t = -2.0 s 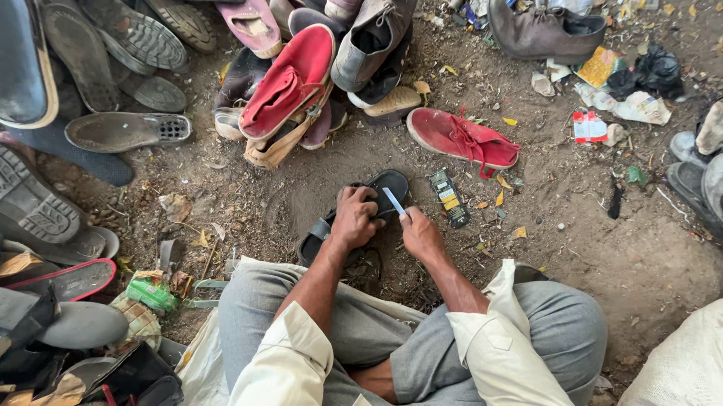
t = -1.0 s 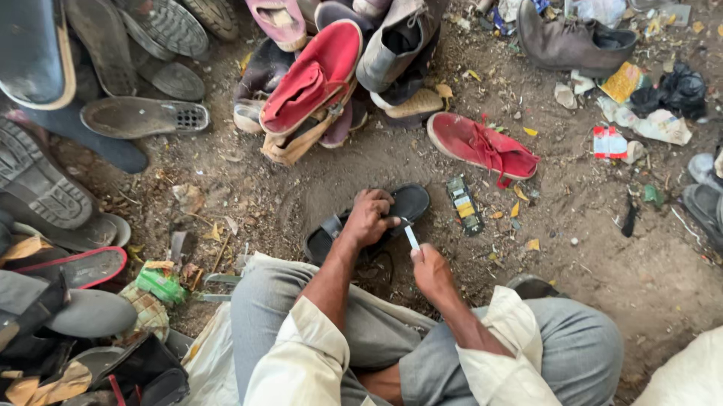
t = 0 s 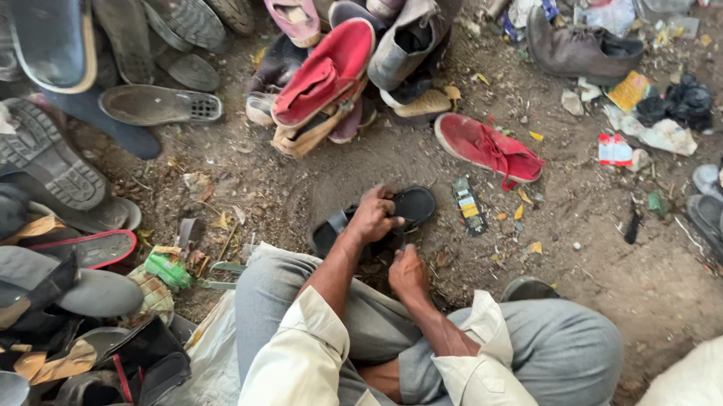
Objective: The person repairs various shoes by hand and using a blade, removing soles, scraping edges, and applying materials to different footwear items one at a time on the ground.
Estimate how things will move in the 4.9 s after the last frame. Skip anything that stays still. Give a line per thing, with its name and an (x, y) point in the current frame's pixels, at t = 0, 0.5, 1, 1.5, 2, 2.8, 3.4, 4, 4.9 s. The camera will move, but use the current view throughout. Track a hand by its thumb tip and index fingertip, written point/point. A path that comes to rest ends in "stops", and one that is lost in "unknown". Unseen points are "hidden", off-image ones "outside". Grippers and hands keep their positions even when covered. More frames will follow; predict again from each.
black sandal: (373, 221) (375, 213) (375, 215) (372, 210) (367, 205) (369, 204) (369, 203) (371, 204) (373, 189)
knife with red handle: (403, 245) (398, 246) (404, 234) (395, 186) (390, 189) (380, 197) (373, 195) (391, 199) (392, 219)
black sandal strap: (339, 222) (340, 216) (348, 233) (340, 218) (337, 215) (339, 214) (341, 212) (348, 213) (357, 170)
left hand: (400, 223)/(386, 217) (395, 199)/(385, 195) (370, 191)/(353, 164) (373, 186)/(351, 157) (370, 179)/(349, 154) (366, 174)/(342, 156) (359, 173)/(334, 158) (356, 168)/(330, 156) (383, 199)/(372, 202)
right hand: (398, 246)/(403, 251) (398, 255)/(403, 261) (405, 245)/(409, 251) (400, 191)/(402, 182) (390, 197)/(394, 191) (380, 204)/(384, 194) (371, 205)/(373, 194) (396, 215)/(399, 201) (398, 227)/(398, 228)

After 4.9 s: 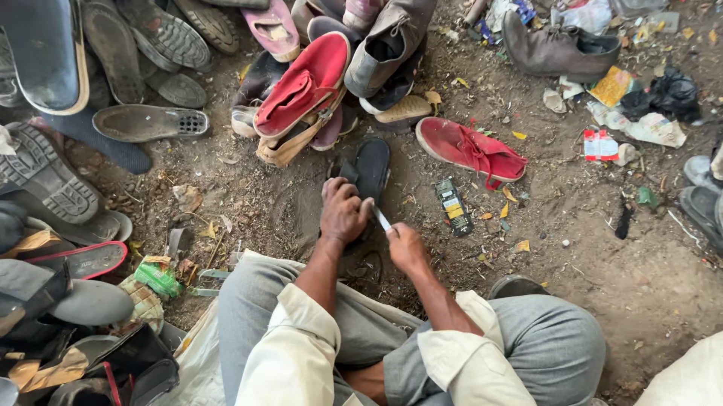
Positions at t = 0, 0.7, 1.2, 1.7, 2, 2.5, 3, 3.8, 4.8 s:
black sandal: (361, 192) (359, 189) (363, 189) (364, 192) (362, 191) (366, 196) (366, 189) (345, 218) (341, 216)
knife with red handle: (384, 222) (381, 239) (378, 234) (373, 241) (379, 233) (371, 252) (386, 240) (409, 223) (397, 237)
black sandal strap: (346, 174) (345, 170) (347, 171) (346, 171) (344, 171) (346, 175) (347, 197) (381, 215) (324, 200)
left hand: (371, 201)/(361, 204) (371, 192)/(360, 199) (372, 189)/(360, 199) (370, 186)/(360, 199) (369, 185)/(359, 199) (361, 178)/(356, 194) (334, 173)/(340, 195) (383, 226)/(369, 223) (374, 239)/(387, 226)
right hand: (390, 229)/(391, 231) (385, 244)/(389, 251) (378, 242)/(382, 252) (373, 250)/(379, 255) (375, 245)/(379, 248) (373, 264)/(378, 268) (389, 253)/(394, 257) (408, 234)/(410, 239) (396, 251)/(394, 252)

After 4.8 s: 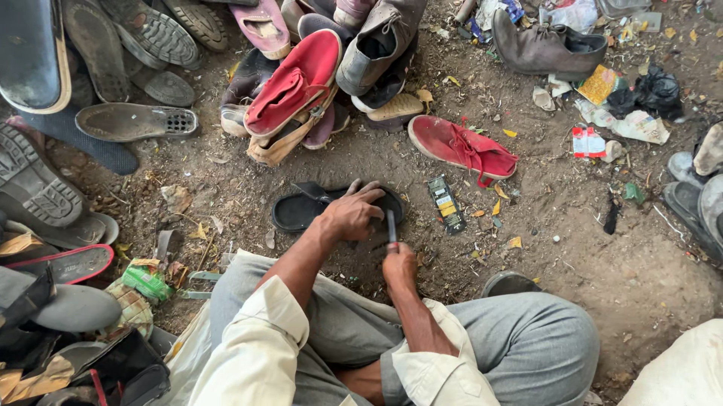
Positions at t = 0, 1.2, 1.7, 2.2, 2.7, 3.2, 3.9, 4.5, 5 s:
black sandal: (337, 211) (338, 204) (342, 204) (343, 207) (342, 205) (351, 210) (353, 210) (347, 212) (348, 214)
knife with red handle: (392, 231) (387, 229) (386, 238) (386, 240) (386, 229) (390, 215) (390, 208) (383, 234) (381, 234)
black sandal strap: (319, 195) (320, 189) (322, 190) (323, 194) (325, 195) (326, 221) stops
left hand: (370, 233)/(382, 220) (375, 221)/(380, 216) (379, 217)/(383, 212) (380, 211)/(383, 207) (379, 219)/(380, 204) (381, 205)/(377, 199) (376, 197)/(375, 192) (377, 193)/(374, 188) (378, 202)/(368, 186)
right hand: (391, 245)/(390, 247) (383, 241)/(383, 250) (382, 247)/(380, 258) (379, 251)/(374, 258) (384, 239)/(377, 247) (392, 224)/(394, 225) (389, 222)/(389, 228) (382, 241)/(384, 246) (382, 240)/(384, 242)

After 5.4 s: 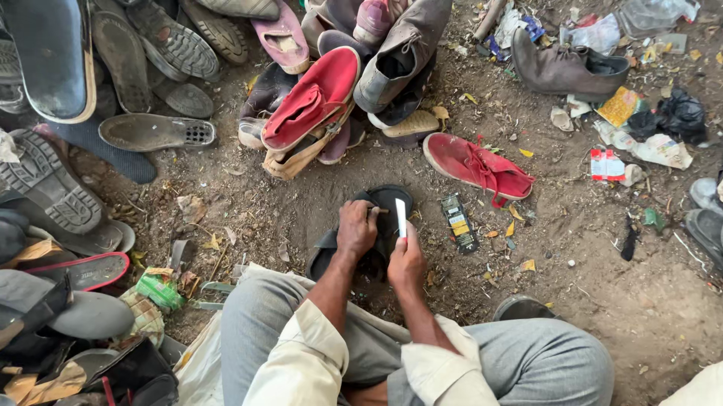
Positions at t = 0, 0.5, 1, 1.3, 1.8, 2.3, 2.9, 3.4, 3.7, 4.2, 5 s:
black sandal: (361, 232) (359, 226) (360, 224) (361, 224) (360, 224) (363, 226) (359, 227) (360, 242) (360, 242) (376, 235) (592, 182)
knife with red handle: (402, 222) (390, 204) (390, 206) (395, 222) (392, 215) (391, 210) (399, 227) (429, 219) (407, 220) (451, 224) (590, 272)
black sandal strap: (334, 239) (333, 235) (333, 233) (335, 235) (334, 235) (336, 236) (335, 232) (312, 220) hidden hidden hidden
left hand: (376, 209)/(373, 207) (375, 206)/(371, 205) (376, 204)/(372, 205) (376, 203)/(373, 203) (376, 203)/(373, 204) (377, 205)/(374, 206) (368, 191)/(366, 193) (268, 205)/(263, 201) (249, 252)/(218, 236) (370, 262)/(364, 221) (367, 213)/(353, 195)
right hand: (401, 239)/(406, 224) (391, 221)/(395, 203) (391, 224)/(396, 207) (393, 233)/(399, 214) (392, 231)/(397, 212) (391, 231)/(396, 212) (402, 241)/(403, 224) (436, 237)/(437, 222) (413, 237)/(415, 224) (431, 237)/(444, 244) (630, 250)/(610, 251)

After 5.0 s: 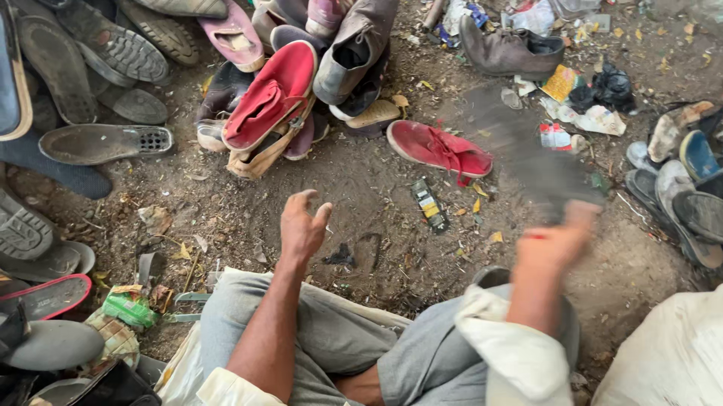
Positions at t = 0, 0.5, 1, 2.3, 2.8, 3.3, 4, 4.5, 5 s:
knife with red handle: (540, 233) (464, 130) (449, 159) (358, 214) (365, 207) (367, 206) (350, 209) stops
red canvas lace-up shoe: (441, 150) (427, 140) (420, 162) (367, 186) stops
left hand: (331, 206)/(316, 191) (343, 209)/(333, 199) (352, 206)/(347, 200) (348, 222)/(348, 217) (352, 216)/(348, 214) (345, 220)/(351, 213) (346, 218)/(344, 216) stops
right hand: (570, 208)/(554, 212) (457, 148)/(461, 139) (443, 163)/(447, 165) (370, 233)/(369, 221) (368, 223)/(371, 215) (372, 221)/(374, 210) (359, 225)/(362, 222) (354, 223)/(362, 225) (352, 228)/(358, 225)

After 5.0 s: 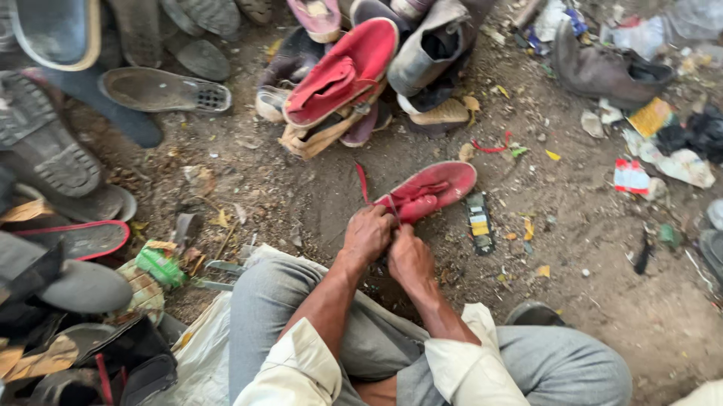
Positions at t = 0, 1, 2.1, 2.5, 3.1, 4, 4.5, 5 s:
knife with red handle: (396, 214) (399, 241) (396, 216) (404, 227) (397, 212) (404, 247) (414, 230) (398, 239)
left hand: (394, 226)/(391, 224) (386, 223)/(389, 221) (395, 217)/(392, 218) (393, 213)/(392, 213) (390, 221)/(391, 218) (388, 216)/(391, 215) (395, 223)/(396, 220) (391, 211)/(390, 209)
right hand: (397, 237)/(403, 234) (397, 254)/(401, 257) (400, 232)/(407, 239) (402, 245)/(406, 250) (401, 224)/(408, 232) (405, 261)/(409, 266) (416, 248)/(420, 250) (396, 252)/(399, 255)

